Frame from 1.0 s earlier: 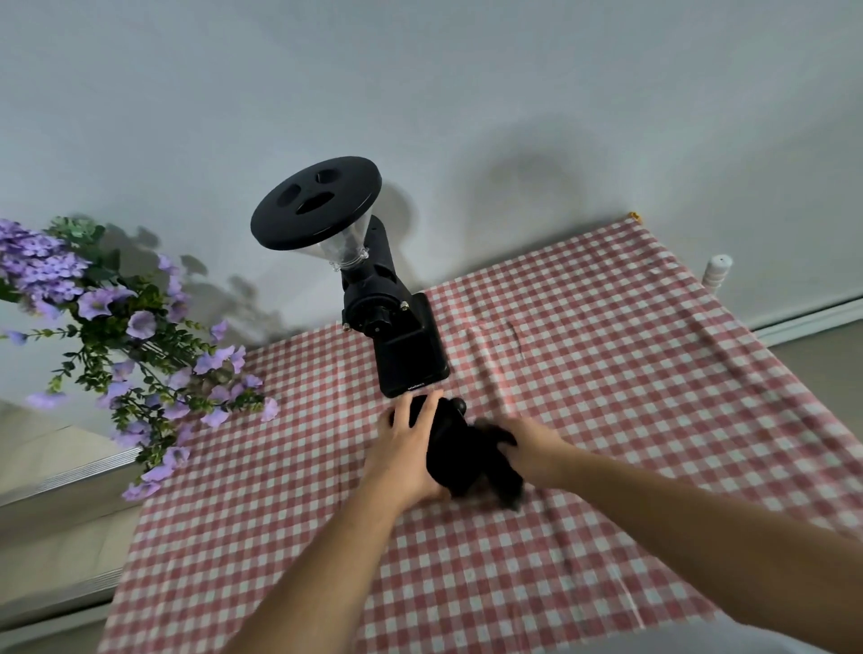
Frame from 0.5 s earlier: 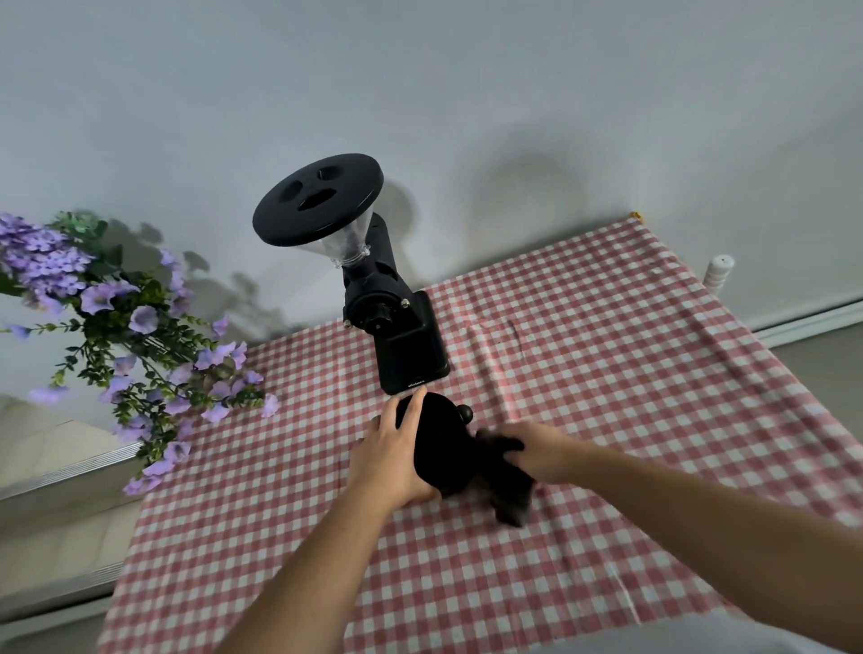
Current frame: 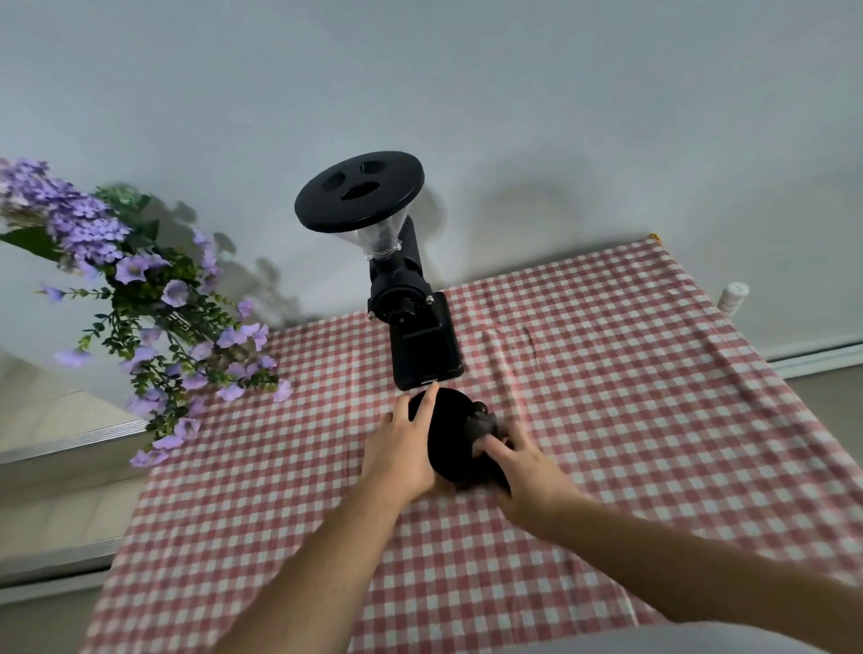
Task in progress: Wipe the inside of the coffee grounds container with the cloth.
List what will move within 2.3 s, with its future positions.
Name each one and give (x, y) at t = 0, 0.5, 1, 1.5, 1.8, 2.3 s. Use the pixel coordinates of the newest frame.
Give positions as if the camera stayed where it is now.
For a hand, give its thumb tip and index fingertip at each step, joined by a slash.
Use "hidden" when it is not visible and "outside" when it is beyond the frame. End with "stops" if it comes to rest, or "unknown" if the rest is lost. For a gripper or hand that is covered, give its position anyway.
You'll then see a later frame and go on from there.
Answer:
black coffee grounds container: (445, 434) (443, 438) (449, 430) (442, 431) (442, 432) (424, 393)
dark cleaning cloth: (488, 450) (484, 465) (543, 429) (543, 450) stops
left hand: (435, 460)/(431, 373) (433, 465)/(421, 376) (437, 469)/(435, 373) (428, 430)/(402, 393) (393, 448)/(393, 427) (371, 400)/(368, 383)
right hand: (487, 476)/(469, 446) (493, 477)/(472, 447) (557, 441)/(538, 405) (491, 410)/(482, 383) (488, 415)/(473, 400) (466, 377)/(455, 361)

